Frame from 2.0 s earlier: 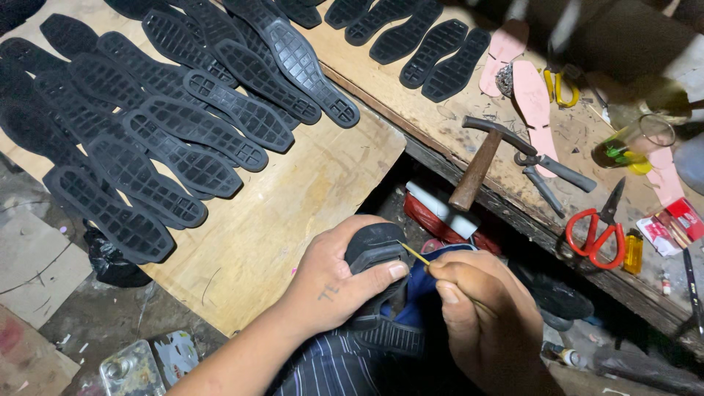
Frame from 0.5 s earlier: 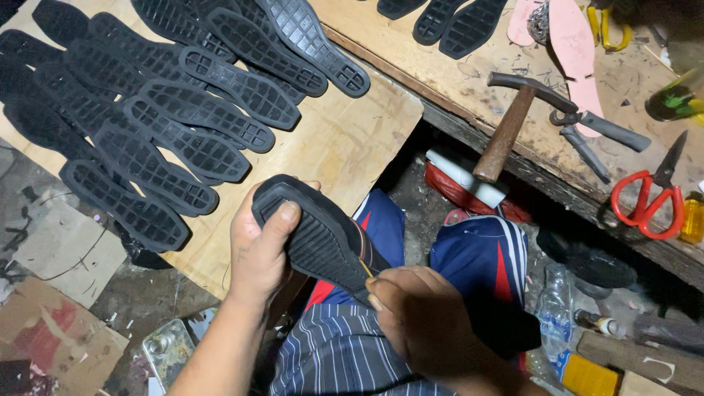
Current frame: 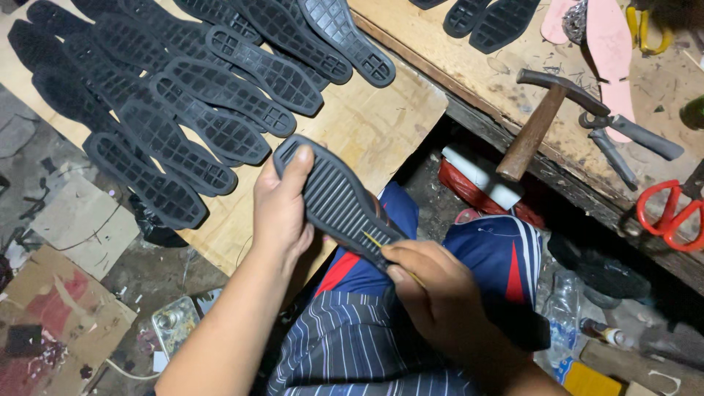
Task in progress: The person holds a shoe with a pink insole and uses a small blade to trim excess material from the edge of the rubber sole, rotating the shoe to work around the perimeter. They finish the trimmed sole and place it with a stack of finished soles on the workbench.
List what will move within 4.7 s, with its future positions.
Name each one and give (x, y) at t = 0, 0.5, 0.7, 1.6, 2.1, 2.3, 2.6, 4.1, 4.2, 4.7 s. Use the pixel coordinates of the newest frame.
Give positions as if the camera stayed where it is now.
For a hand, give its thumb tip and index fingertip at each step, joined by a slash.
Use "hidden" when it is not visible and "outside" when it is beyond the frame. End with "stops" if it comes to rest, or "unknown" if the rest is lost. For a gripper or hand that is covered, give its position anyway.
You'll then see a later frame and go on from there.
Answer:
black shoe with brown strap and pink insole: (354, 209) (356, 200) (357, 200) (360, 201) (425, 222) (443, 224) (456, 227) (469, 225) stops
black ribbed rubber sole: (341, 209) (369, 187) (371, 187) (377, 193) (416, 256) (432, 261) (474, 244) stops
thin yellow stick tool: (385, 251) (392, 234) (385, 230) (389, 244) (506, 211) (515, 221) (545, 231) (531, 258) (538, 256) (550, 252)
left hand: (304, 152)/(314, 153) (346, 122)/(344, 128) (349, 123)/(346, 126) (364, 131)/(360, 126) (461, 235)/(456, 154) (471, 257)/(461, 173) (469, 271)/(461, 214) (481, 262)/(463, 214) (480, 261)/(463, 214) (475, 262)/(459, 214)
right hand: (397, 274)/(392, 256) (396, 243)/(391, 229) (389, 242)/(386, 227) (393, 251)/(390, 241) (463, 219)/(465, 178) (477, 231)/(475, 196) (512, 234)/(509, 201) (529, 258)/(534, 248) (537, 256)/(541, 246) (550, 250)/(552, 242)

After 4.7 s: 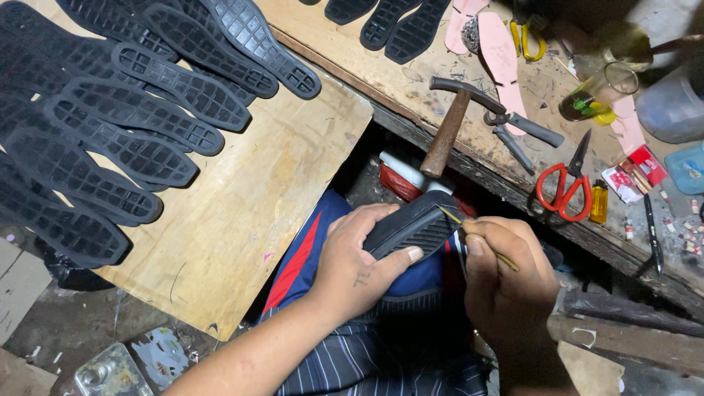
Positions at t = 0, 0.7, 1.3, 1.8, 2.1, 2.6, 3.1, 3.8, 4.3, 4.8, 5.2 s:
black shoe with brown strap and pink insole: (405, 225) (354, 228) (292, 213) (263, 248) (268, 206) outside outside outside outside hidden hidden
black shoe with brown strap and pink insole: hidden hidden hidden hidden hidden hidden hidden outside outside (269, 217) (243, 253)
black ribbed rubber sole: (418, 238) (363, 243) (379, 253) (334, 299) (320, 273) (295, 226) (294, 211) (296, 213) (308, 233) (309, 245) (311, 254)
thin yellow stick tool: (475, 235) (416, 253) (367, 232) (333, 218) hidden hidden hidden hidden (649, 177) hidden hidden
left hand: (416, 255)/(397, 213) (368, 241)/(346, 197) (280, 192)/(277, 165) (216, 205)/(230, 179) (197, 179)/(229, 147) (347, 256)/(339, 211) (338, 227)/(346, 219) (348, 251)/(338, 222) (339, 255)/(334, 221) (221, 185)/(235, 159) (218, 230)/(209, 209)
right hand: (475, 234)/(476, 227) (381, 255)/(390, 240) (417, 218)/(418, 216) (317, 224)/(318, 214) (382, 240)/(319, 245) (693, 81)/(696, 63) outside outside outside (379, 251)/(365, 250) (360, 283)/(369, 270)

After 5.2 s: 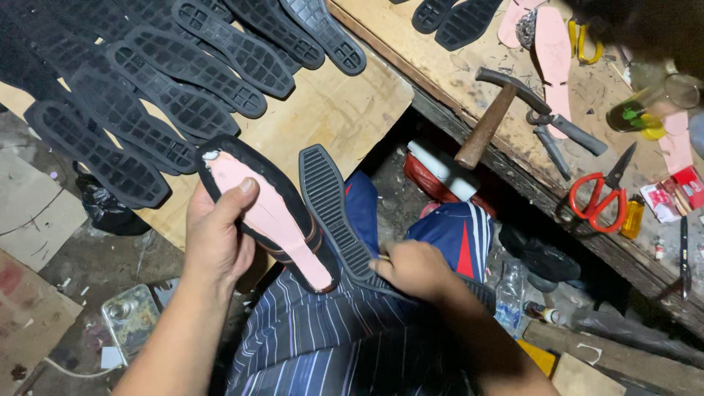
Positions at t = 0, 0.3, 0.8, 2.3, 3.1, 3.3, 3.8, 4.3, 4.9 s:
black shoe with brown strap and pink insole: (269, 215) (297, 214) (314, 209) (327, 213) (327, 211) (308, 195) (309, 163) stops
black ribbed rubber sole: (339, 220) (348, 259) stops
black ribbed rubber sole: (440, 291) (446, 278) (364, 174) (328, 206) (319, 204) (298, 172) (306, 142) stops
left hand: (253, 186)/(247, 165) (283, 184)/(280, 162) (256, 154)/(292, 147) (289, 148)/(323, 144) (320, 164)/(308, 135) (260, 121)/(262, 115) (327, 158)/(294, 127) (367, 180)/(316, 145) (343, 163)/(323, 143)
right hand: (374, 261)/(384, 251) (442, 281)/(451, 274) (423, 200)/(420, 186) (375, 216)/(375, 205) (367, 218)/(374, 197) (374, 242)/(386, 195) (376, 237)/(398, 187) (381, 240)/(397, 187) (374, 242)/(396, 186)

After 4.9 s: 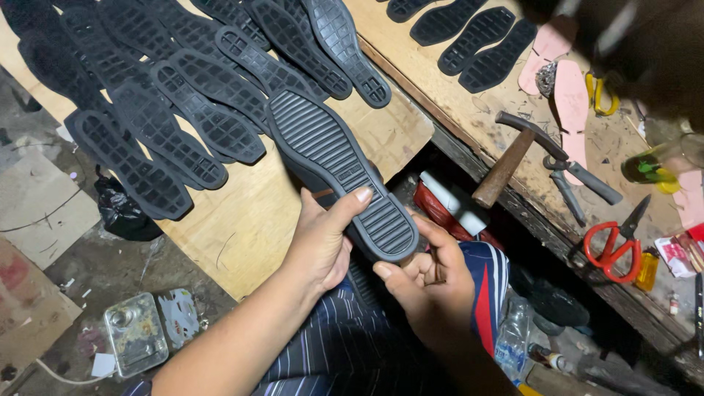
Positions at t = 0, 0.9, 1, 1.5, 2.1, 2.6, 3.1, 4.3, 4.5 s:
black shoe with brown strap and pink insole: (330, 187) (350, 185) (350, 188) (340, 193) (337, 185) (358, 213) (352, 210) (352, 192) (348, 191)
black ribbed rubber sole: (343, 176) (340, 181) (340, 184) (340, 185) (333, 183) (353, 210) (348, 206) (369, 183) (367, 182)
thin yellow stick tool: hidden hidden hidden (399, 288) (413, 284) (425, 280) (417, 271) (445, 279) (440, 282)
left hand: (364, 192)/(345, 170) (380, 240)/(373, 183) (380, 239)/(370, 182) (382, 250)/(355, 193) (382, 253)/(366, 203) (391, 265)/(377, 212) (385, 265)/(369, 206) (389, 205)/(380, 189) (388, 205)/(368, 187)
right hand: (386, 271)/(412, 218) (376, 283)/(384, 228) (375, 283)/(386, 228) (369, 288)/(400, 236) (396, 288)/(407, 249) (428, 299)/(430, 277) (430, 294)/(428, 279) (430, 277)/(430, 274) (425, 281)/(426, 275)

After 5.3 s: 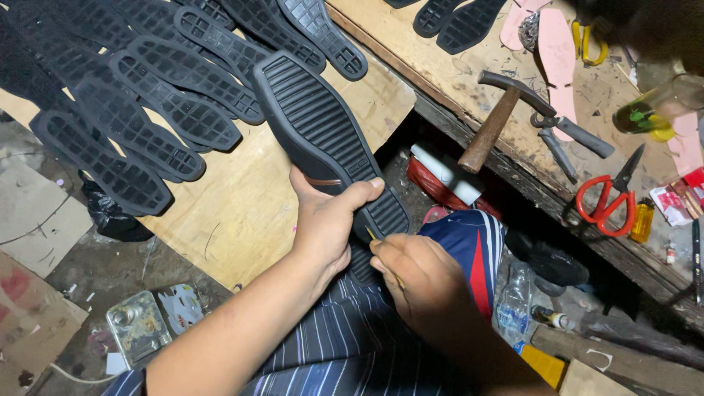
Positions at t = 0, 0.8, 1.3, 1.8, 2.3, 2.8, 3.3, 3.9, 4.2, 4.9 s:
black shoe with brown strap and pink insole: (317, 160) (338, 176) (353, 181) (365, 208) (363, 224) (352, 218) (355, 221) (355, 225) (350, 226) (327, 220)
black ribbed rubber sole: (332, 145) (357, 161) (374, 170) (377, 202) (366, 235) (355, 234) (358, 246) (359, 248) (356, 246) (320, 238)
thin yellow stick tool: (385, 257) (392, 244) (393, 239) (403, 241) (411, 243) (399, 256) (403, 232) (388, 223) (390, 223) (369, 244)
left hand: (374, 185)/(324, 153) (394, 214)/(341, 165) (394, 231)/(350, 173) (379, 266)/(363, 185) (366, 249)/(365, 193) (371, 205)/(364, 177) (384, 226)/(363, 192) (383, 233)/(364, 196) (380, 233)/(359, 199) (322, 208)/(303, 178)
right hand: (375, 265)/(376, 247) (388, 254)/(387, 236) (387, 246)/(385, 230) (419, 219)/(424, 185) (380, 251)/(384, 212) (371, 257)/(393, 199) (425, 266)/(422, 245) (407, 252)/(408, 233) (406, 259)/(405, 239) (376, 285)/(372, 262)

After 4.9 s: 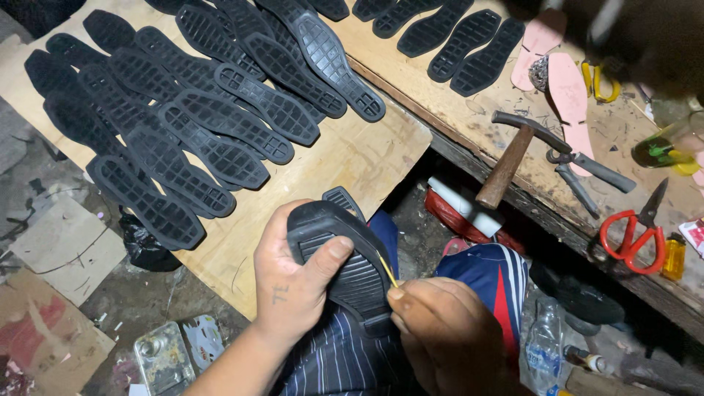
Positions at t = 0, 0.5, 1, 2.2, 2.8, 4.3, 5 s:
black shoe with brown strap and pink insole: (350, 253) (343, 248) (338, 246) (417, 245) (420, 248) (413, 253) (419, 257)
black ribbed rubber sole: (343, 271) (326, 262) (324, 261) (428, 253) (430, 258) (421, 264) (426, 267)
thin yellow stick tool: (391, 277) (389, 291) (377, 275) (441, 276) (436, 255) (487, 291) (466, 274)
left hand: (345, 242)/(328, 213) (283, 205)/(293, 201) (293, 204)/(298, 198) (449, 259)/(429, 225) (437, 257)/(431, 231) (436, 261)/(425, 238) (439, 265)/(434, 240)
right hand: (398, 318)/(393, 296) (398, 332)/(394, 308) (384, 319)/(381, 293) (449, 289)/(450, 271) (450, 280)/(452, 262) (489, 281)/(472, 261) (457, 276)/(462, 259)

